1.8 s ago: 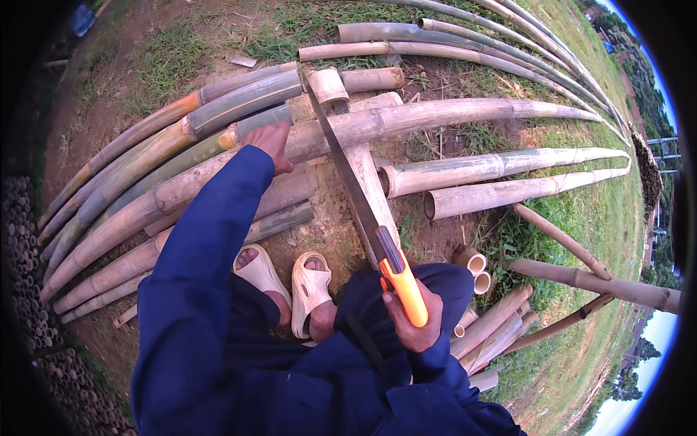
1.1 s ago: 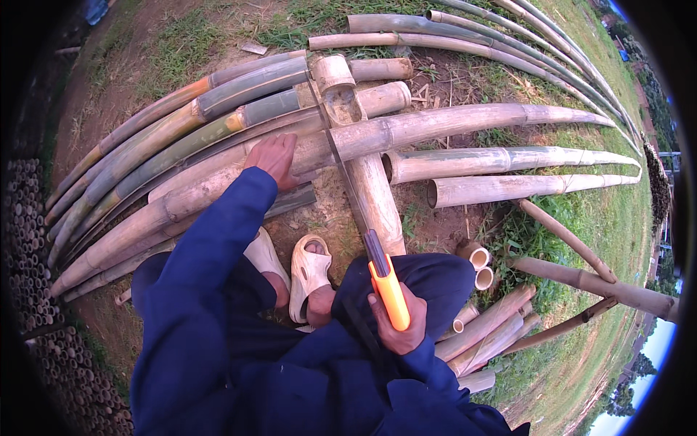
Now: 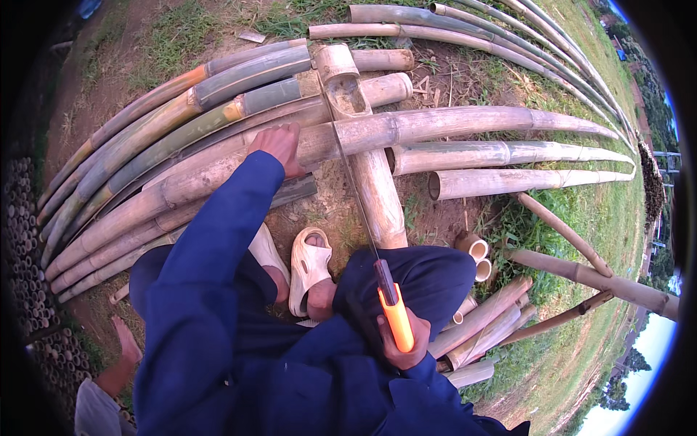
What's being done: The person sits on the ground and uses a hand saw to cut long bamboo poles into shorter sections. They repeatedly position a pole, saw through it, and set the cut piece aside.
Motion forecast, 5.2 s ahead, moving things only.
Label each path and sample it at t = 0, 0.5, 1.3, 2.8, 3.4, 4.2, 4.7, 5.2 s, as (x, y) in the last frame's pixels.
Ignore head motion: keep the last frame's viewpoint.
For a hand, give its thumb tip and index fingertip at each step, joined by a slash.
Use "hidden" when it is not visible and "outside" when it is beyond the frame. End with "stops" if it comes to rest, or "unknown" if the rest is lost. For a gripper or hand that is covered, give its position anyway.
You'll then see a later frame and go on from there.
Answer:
hand saw with orange handle: (372, 245) (365, 209) (373, 233) (361, 177) (368, 186) (367, 228) (354, 182) (353, 186)
long pale bamboo pole: (368, 131) (372, 128) (376, 130) (389, 133) (384, 129) (371, 134) stops
left hand: (298, 167)/(286, 137) (301, 162)/(291, 130) (299, 166)/(290, 133) (302, 168)/(298, 131) (302, 162)/(299, 122) (299, 170)/(290, 139) (299, 170)/(292, 137) (274, 111)/(273, 103)
right hand: (377, 309)/(380, 294) (373, 280)/(378, 267) (376, 295)/(380, 282) (368, 249)/(372, 238) (378, 262)/(381, 254) (372, 289)/(376, 280) (361, 261)/(365, 253) (354, 253)/(359, 242)

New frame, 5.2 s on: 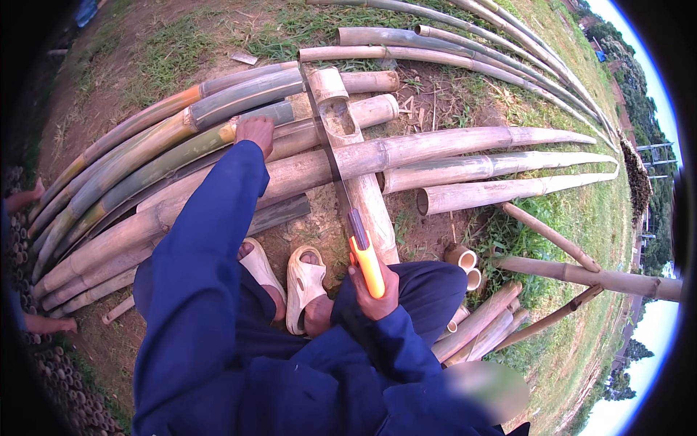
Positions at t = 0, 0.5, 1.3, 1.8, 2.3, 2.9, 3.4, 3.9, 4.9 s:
hand saw with orange handle: (348, 205) (347, 204) (356, 215) (355, 211) (356, 208) (381, 281) (358, 230) (366, 232) (364, 227)
long pale bamboo pole: (365, 157) (365, 157) (370, 156) (375, 157) (378, 157) (372, 155) (381, 152) (381, 156) (375, 154)
left hand: (268, 133)/(267, 125) (247, 134)/(242, 133) (299, 186)/(287, 154) (298, 190)/(289, 159) (296, 187)/(286, 156) (293, 190)/(283, 157) (297, 185)/(288, 148) (297, 186)/(288, 155) (293, 185)/(283, 152)
right hand: (351, 268)/(355, 258) (352, 269)/(357, 257) (364, 280)/(368, 270) (361, 285)/(366, 278) (363, 282)/(368, 272) (387, 337)/(390, 325) (358, 284)/(362, 275) (368, 296)/(375, 288) (375, 299)/(380, 287)

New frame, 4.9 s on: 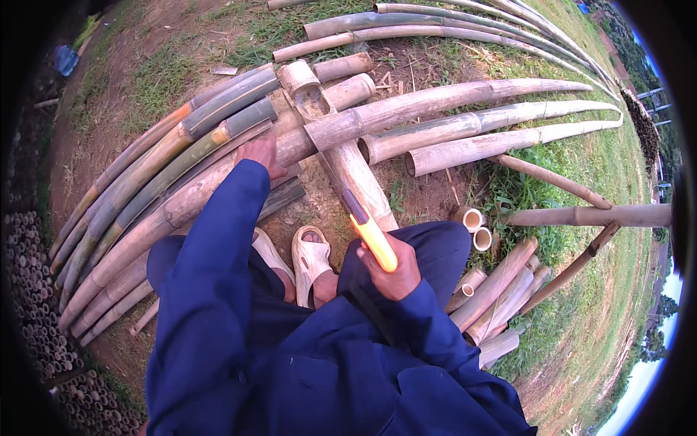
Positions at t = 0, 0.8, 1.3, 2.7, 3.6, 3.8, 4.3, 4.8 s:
hand saw with orange handle: (342, 189) (338, 182) (357, 223) (361, 218) (367, 235) (342, 198) (359, 220) (375, 244)
right hand: (364, 258)/(368, 246) (360, 249)/(366, 242) (379, 283)/(381, 267) (379, 275)/(382, 263) (386, 291)/(388, 279) (364, 265)/(369, 257) (383, 284)/(384, 271) (390, 300)/(390, 285)

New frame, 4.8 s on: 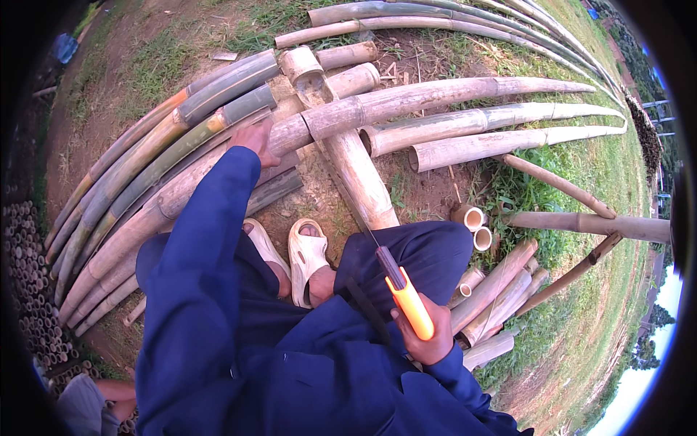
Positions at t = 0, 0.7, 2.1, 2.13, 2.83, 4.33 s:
hand saw with orange handle: (376, 244) (337, 185) (343, 210) (350, 223) (334, 173) (331, 170)
right hand: (389, 303)/(390, 287) (360, 254)/(363, 243) (357, 267)/(360, 252) (366, 287)/(368, 269) (351, 233)/(351, 223) (343, 227)/(349, 220)

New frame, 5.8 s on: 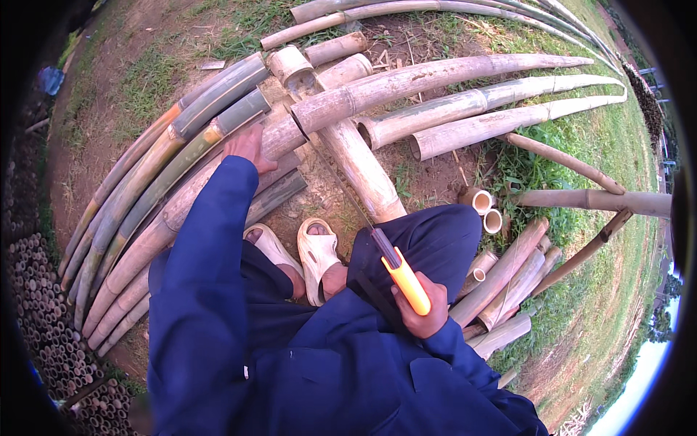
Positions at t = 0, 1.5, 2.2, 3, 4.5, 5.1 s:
hand saw with orange handle: (371, 229) (521, 227) (482, 268) hidden hidden hidden
long pale bamboo pole: (348, 99) (407, 92) stops
pale cut bamboo section: (187, 196) (214, 181) stops
thin bamboo measuring strip: (190, 172) (190, 172) (167, 171) (61, 262) (155, 242) (203, 279)
left hand: (274, 166)/(258, 138) (262, 131)/(241, 113) (212, 128)/(208, 117) (127, 127)/(120, 121) (148, 230)/(159, 237) (224, 266)/(228, 269)
right hand: (395, 289)/(396, 279) (502, 300)/(512, 290) (471, 285)/(477, 279) (476, 163)/(493, 122) (312, 135)/(309, 128) (355, 170)/(359, 157)

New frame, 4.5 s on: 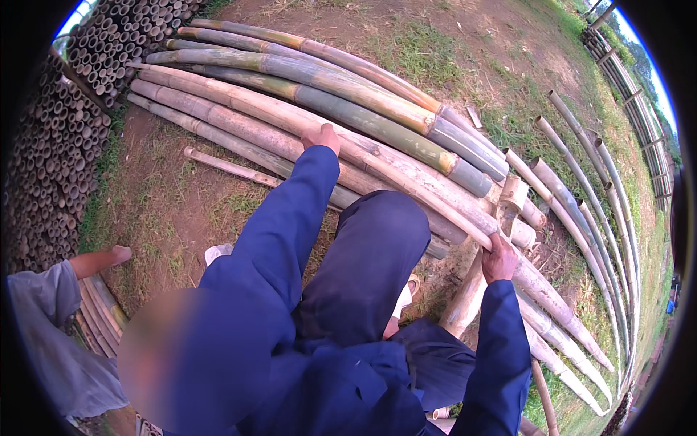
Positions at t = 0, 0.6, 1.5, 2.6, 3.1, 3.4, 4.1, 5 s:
long pale bamboo pole: (555, 305) (555, 305) (567, 311) (558, 319) (551, 311) (543, 298) (538, 292) (494, 258)
thin bamboo measuring strip: (338, 144) (300, 201) (429, 269) stops
left hand: (326, 124)/(316, 135) (306, 209)/(303, 214) (474, 258)/(497, 229) (385, 157)/(402, 132) (374, 135)/(385, 120) (365, 95)/(376, 87) (460, 250)/(479, 225) (369, 202)/(395, 175)
right hand: (486, 245)/(491, 241) (465, 284)/(476, 281) (452, 369)/(474, 367) (454, 356)/(469, 356) (455, 357)/(469, 356) (456, 358)/(470, 358) (455, 366)/(469, 364) (458, 369)/(475, 366)

